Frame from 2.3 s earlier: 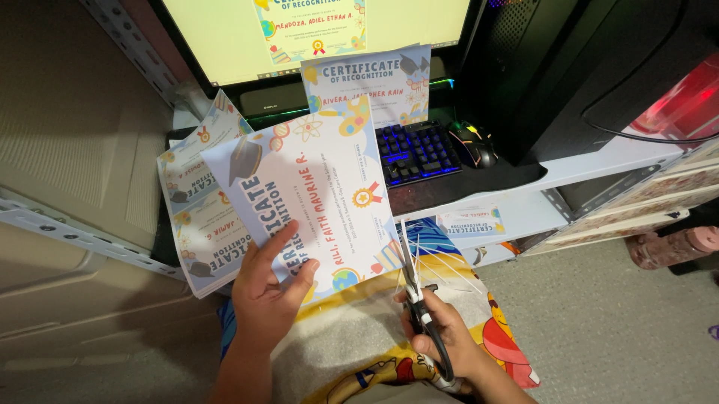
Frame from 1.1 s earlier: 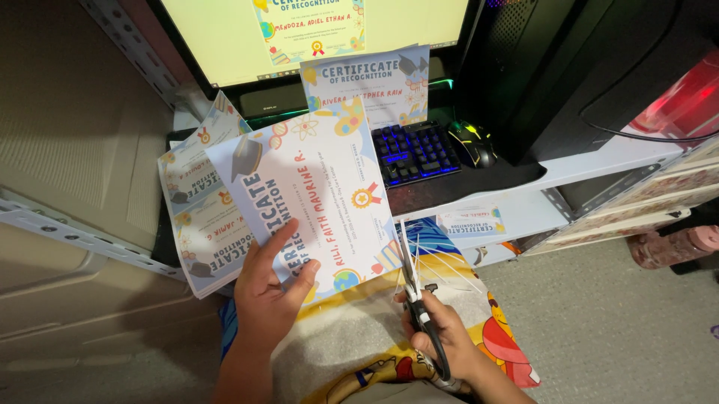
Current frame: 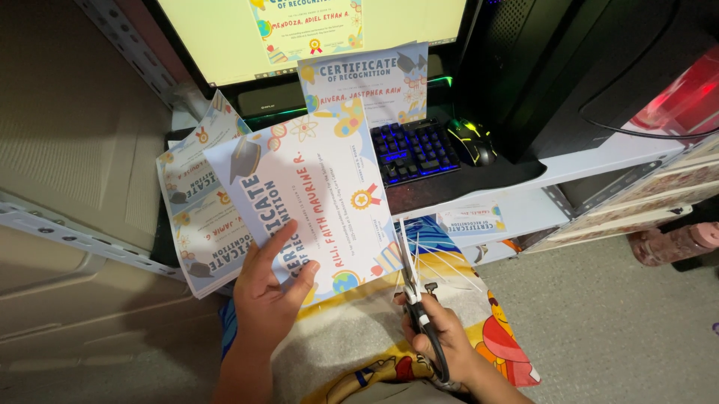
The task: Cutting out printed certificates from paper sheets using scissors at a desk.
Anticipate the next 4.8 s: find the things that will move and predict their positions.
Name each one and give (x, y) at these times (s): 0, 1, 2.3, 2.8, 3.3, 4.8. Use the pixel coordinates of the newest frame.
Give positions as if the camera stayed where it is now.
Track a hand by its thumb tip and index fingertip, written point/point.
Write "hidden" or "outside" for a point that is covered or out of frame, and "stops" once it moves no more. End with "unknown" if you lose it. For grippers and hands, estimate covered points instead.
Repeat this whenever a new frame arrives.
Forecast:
left hand: (311, 266)/(290, 229) (311, 268)/(290, 232) (307, 271)/(287, 237) (305, 270)/(288, 238) (305, 272)/(289, 240) (311, 277)/(292, 244)

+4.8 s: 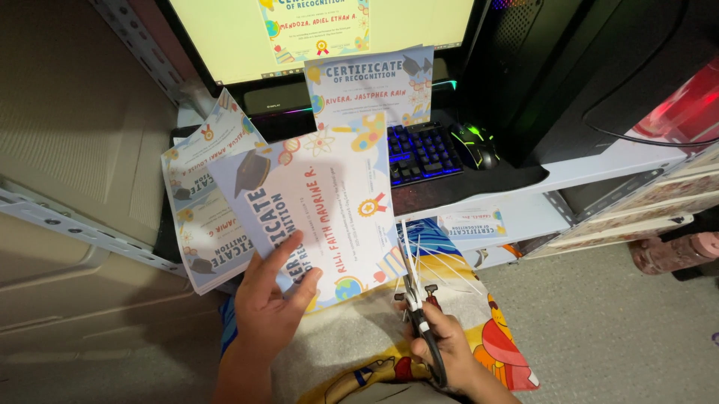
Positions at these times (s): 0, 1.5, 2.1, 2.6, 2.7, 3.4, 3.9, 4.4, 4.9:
printed certificate for Rili, Faith Maurine: (318, 215) (320, 214) (328, 222) (336, 228) (338, 229) (343, 231) stops
left hand: (314, 274)/(296, 241) (317, 275)/(299, 238) (323, 283)/(308, 247) (326, 287)/(313, 252) (328, 289)/(314, 253) (332, 290)/(319, 255) stops
right hand: (414, 344)/(398, 307) (414, 346)/(399, 308) (411, 341)/(400, 306) (414, 340)/(400, 305) (414, 338)/(402, 307) (415, 335)/(403, 294) (410, 331)/(404, 290) (411, 334)/(403, 300) (411, 334)/(401, 300)

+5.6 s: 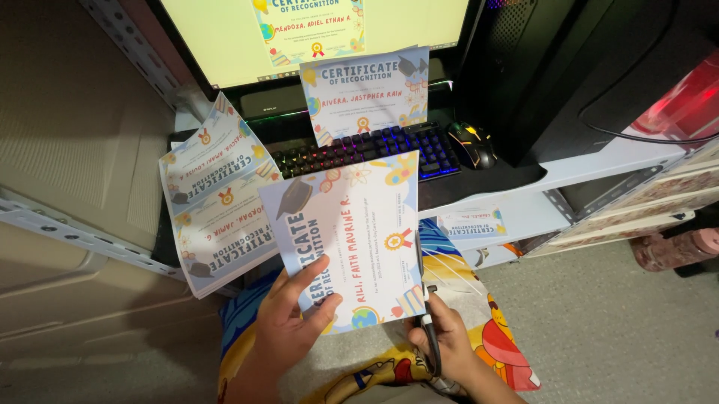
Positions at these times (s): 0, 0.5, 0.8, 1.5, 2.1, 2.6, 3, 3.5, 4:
printed certificate for Rili, Faith Maurine: (349, 245) (347, 244) (348, 255) (353, 264) (359, 271) (359, 270) (360, 271) (363, 275) (367, 280)
left hand: (335, 302)/(321, 264) (340, 301)/(320, 258) (336, 292)/(325, 256) (341, 299)/(330, 263) (345, 304)/(336, 267) (346, 304)/(338, 267) (347, 305)/(339, 268) (349, 309)/(342, 272) (353, 311)/(347, 275)

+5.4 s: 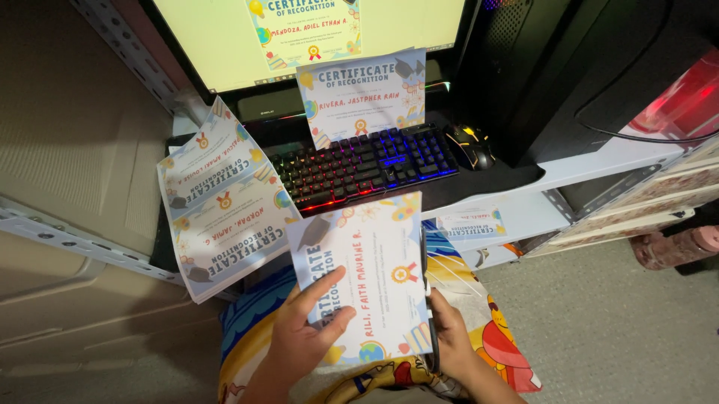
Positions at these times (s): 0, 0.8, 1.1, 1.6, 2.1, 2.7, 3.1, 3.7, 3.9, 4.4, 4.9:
printed certificate for Rili, Faith Maurine: (362, 281) (369, 286) (368, 286) (368, 286) (367, 286) (368, 284) (366, 294) stops

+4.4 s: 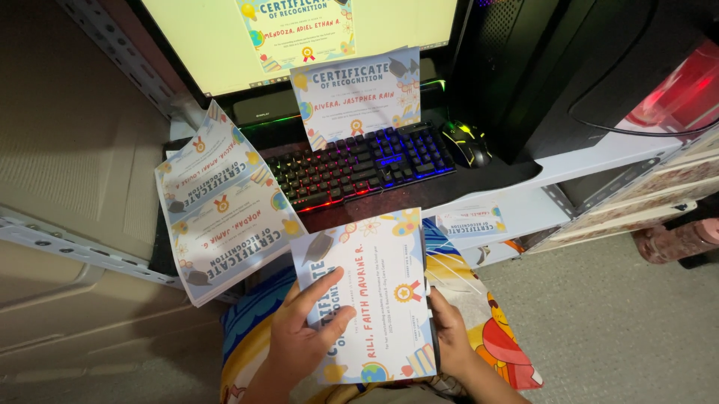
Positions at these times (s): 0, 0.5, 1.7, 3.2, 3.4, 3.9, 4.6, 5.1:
printed certificate for Rili, Faith Maurine: (364, 297) (366, 298) (368, 301) (382, 255) (379, 247) (375, 231) (338, 88) (350, 107)
black and white scissors: (430, 305) (430, 304) (431, 302) (491, 247) (492, 248) (493, 251) (443, 263) (448, 267)
left hand: (348, 310)/(337, 273) (350, 311)/(339, 276) (353, 314)/(343, 277) (304, 279)/(301, 222) (326, 282)/(316, 232) (316, 231)/(309, 205) (292, 107)/(277, 96) (344, 181)/(335, 172)
right hand: (411, 323)/(408, 287) (411, 319)/(408, 289) (411, 318)/(409, 284) (446, 264)/(468, 243) (446, 261)/(470, 244) (449, 263)/(470, 246) (413, 283)/(426, 264) (417, 286)/(430, 267)

